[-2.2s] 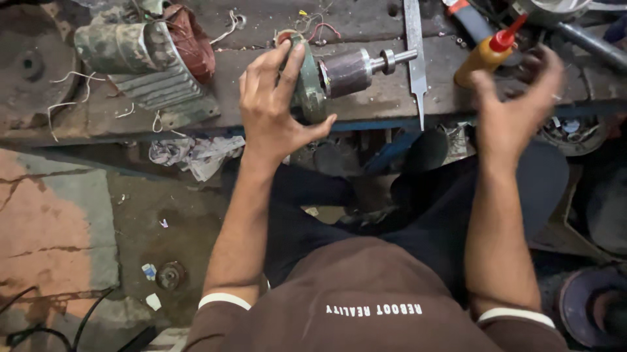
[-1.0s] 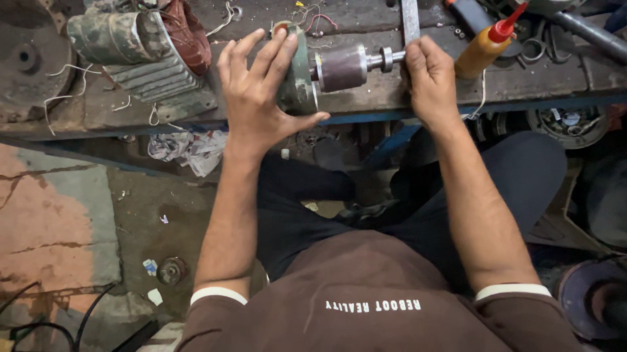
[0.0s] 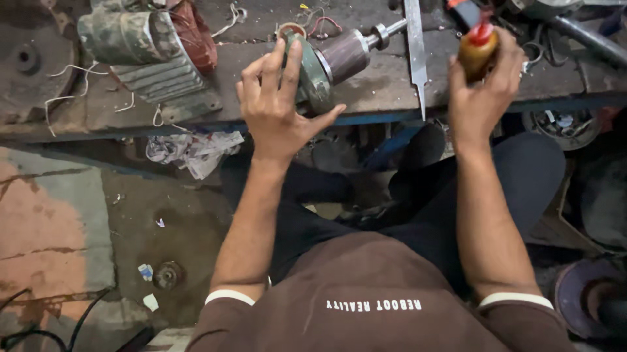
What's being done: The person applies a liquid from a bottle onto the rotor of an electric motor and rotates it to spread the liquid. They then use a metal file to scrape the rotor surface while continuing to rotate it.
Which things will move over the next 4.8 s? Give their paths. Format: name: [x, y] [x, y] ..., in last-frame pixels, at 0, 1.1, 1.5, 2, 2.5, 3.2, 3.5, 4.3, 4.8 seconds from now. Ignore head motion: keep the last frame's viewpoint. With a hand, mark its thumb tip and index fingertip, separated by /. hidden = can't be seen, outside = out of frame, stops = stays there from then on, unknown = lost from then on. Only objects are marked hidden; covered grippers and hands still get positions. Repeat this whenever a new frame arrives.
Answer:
motor rotor with green end cover: [331, 65] [329, 62] [329, 63] [329, 62] [329, 64] [340, 70] [340, 72] [338, 75] [334, 70]
amber squeeze bottle with red nozzle: [477, 52] [390, 67] [391, 64] [386, 66] [386, 71] [460, 55] [472, 57] stops
left hand: [342, 101]/[297, 40] [341, 103]/[300, 37] [340, 102]/[299, 37] [342, 103]/[299, 37] [342, 104]/[301, 41] [342, 108]/[301, 44] [337, 113]/[297, 46] [337, 115]/[302, 45] [326, 117]/[281, 37]
right hand: [452, 67]/[489, 29] [402, 76]/[391, 53] [399, 75]/[380, 50] [396, 76]/[374, 52] [396, 81]/[374, 57] [440, 70]/[480, 44] [424, 92]/[467, 61] [425, 52]/[412, 72] [425, 24]/[413, 64]

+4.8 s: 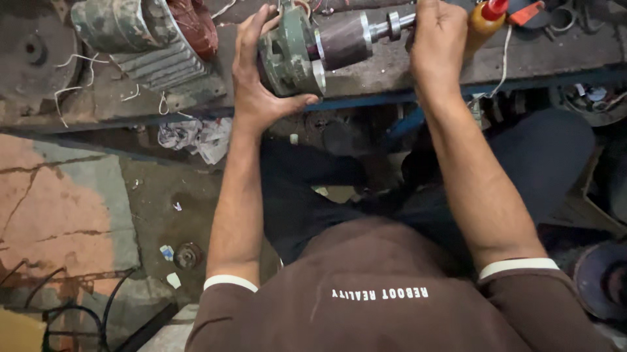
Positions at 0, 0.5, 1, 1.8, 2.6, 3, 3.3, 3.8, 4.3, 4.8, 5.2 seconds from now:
motor rotor with green end cover: [329, 45] [328, 36] [331, 33] [329, 42] [321, 37] [320, 35] [320, 38] [319, 37] [321, 37] [327, 42] [326, 39]
amber squeeze bottle with red nozzle: [484, 24] [484, 24] [455, 9] [426, 49] [387, 39] [385, 35] [383, 35] [385, 33] [382, 30] [429, 31] [485, 20]
left hand: [321, 97]/[266, 11] [317, 79]/[271, 25] [273, 60]/[264, 23] [263, 53]/[259, 65] [263, 65]/[257, 69] [264, 65]/[256, 70] [264, 66]/[257, 70] [264, 67]/[258, 69] [270, 68]/[258, 64] [262, 57]/[259, 71] [257, 53]/[254, 62]
right hand: outside/[418, 35] [445, 38]/[500, 14] [430, 20]/outside [404, 66]/[449, 27] [396, 52]/[381, 23] [398, 51]/[380, 25] [392, 51]/[374, 25] [397, 45]/[376, 20] [391, 46]/[372, 20] [413, 56]/[442, 20] [465, 40]/[491, 16]

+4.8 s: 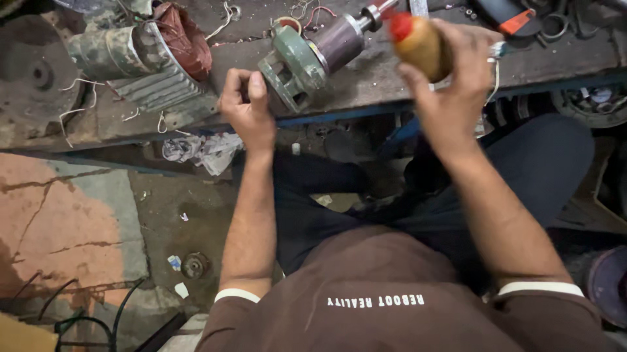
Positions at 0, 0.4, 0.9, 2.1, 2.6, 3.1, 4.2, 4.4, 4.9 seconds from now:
motor rotor with green end cover: [321, 55] [319, 53] [320, 56] [322, 56] [322, 57] [321, 57] [320, 63] [313, 65] [320, 61]
amber squeeze bottle with red nozzle: [419, 45] [479, 28] [406, 76] [383, 86] [383, 88] [382, 78] [494, 20] [505, 27] [499, 33]
left hand: [257, 74]/[256, 86] [251, 71]/[249, 79] [257, 86]/[258, 85] [258, 84]/[260, 80] [257, 84]/[260, 81] [257, 85]/[259, 81] [259, 92]/[249, 67] [249, 89]/[243, 65] [251, 69]/[255, 60]
right hand: [407, 67]/[435, 31] [463, 46]/[489, 21] [393, 92]/[418, 61] [372, 99]/[381, 80] [375, 100]/[377, 80] [376, 92]/[376, 69] [474, 38]/[527, 4] [475, 42]/[533, 6] [430, 94]/[461, 78]

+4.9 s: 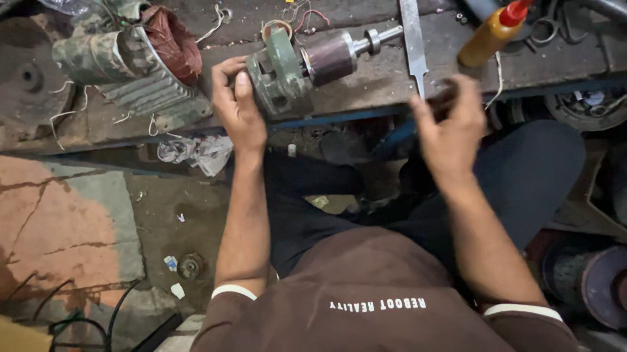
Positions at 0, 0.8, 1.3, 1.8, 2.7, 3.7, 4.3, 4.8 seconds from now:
motor rotor with green end cover: [311, 65] [322, 52] [316, 64] [323, 73] [324, 69] [324, 78] [322, 76] [316, 69]
flat metal file: [412, 37] [415, 49] [390, 67] [367, 64] [361, 34] [375, 97] [371, 88] [354, 30]
left hand: [241, 73]/[246, 63] [294, 72]/[274, 48] [284, 80]/[263, 61] [280, 88]/[276, 60] [283, 96]/[275, 74] [281, 100]/[273, 76] [279, 100]/[272, 75] [271, 92]/[268, 68]
right hand: [421, 97]/[452, 81] [417, 101]/[418, 100] [388, 129]/[403, 103] [386, 132]/[401, 91] [382, 101]/[395, 68] [391, 163]/[401, 129] [383, 144]/[396, 106] [370, 113]/[384, 72]

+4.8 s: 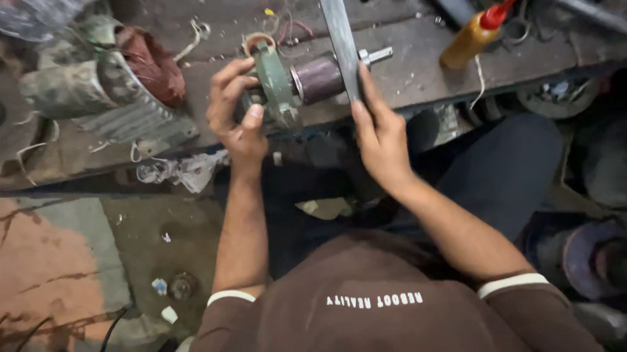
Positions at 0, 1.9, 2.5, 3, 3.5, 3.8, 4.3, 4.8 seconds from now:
amber squeeze bottle with red nozzle: [472, 39] [394, 34] [393, 34] [399, 36] [429, 32] [438, 42] [445, 38] [445, 38]
flat metal file: [344, 47] [405, 81] stops
left hand: [260, 108]/[254, 84] [255, 104]/[251, 74] [255, 104]/[249, 74] [255, 104]/[250, 75] [254, 105]/[250, 74] [254, 103]/[248, 74] [248, 101]/[244, 66] [251, 100]/[238, 58]
right hand: [357, 122]/[368, 82] [417, 32]/[389, 11] [424, 27]/[389, 20] [408, 37]/[384, 27] [405, 45]/[424, 24] [423, 62]/[459, 29] [388, 63]/[385, 52] [383, 54]/[390, 66]

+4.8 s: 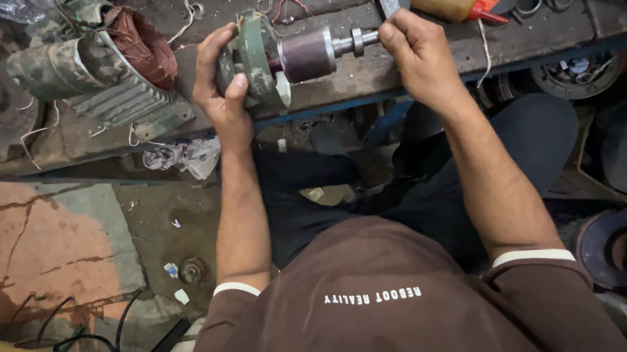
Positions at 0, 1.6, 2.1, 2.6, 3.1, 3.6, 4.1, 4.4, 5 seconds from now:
amber squeeze bottle with red nozzle: [449, 7] [423, 20] [428, 24] [422, 14] [402, 8] [438, 11] [449, 23] stops
flat metal file: [389, 8] [389, 8] [389, 8] [389, 8] [389, 8] [389, 8] [389, 8] [401, 41] [406, 61]
left hand: [243, 77]/[230, 34] [247, 80]/[238, 45] [250, 78]/[241, 44] [254, 80]/[243, 45] stops
right hand: [382, 26]/[390, 41] [418, 11]/outside [427, 1]/[435, 9] [454, 19]/[443, 9] [424, 5]/outside [436, 27]/[438, 5] [445, 51]/[480, 38] [415, 92]/[416, 85] [411, 101]/[408, 102]

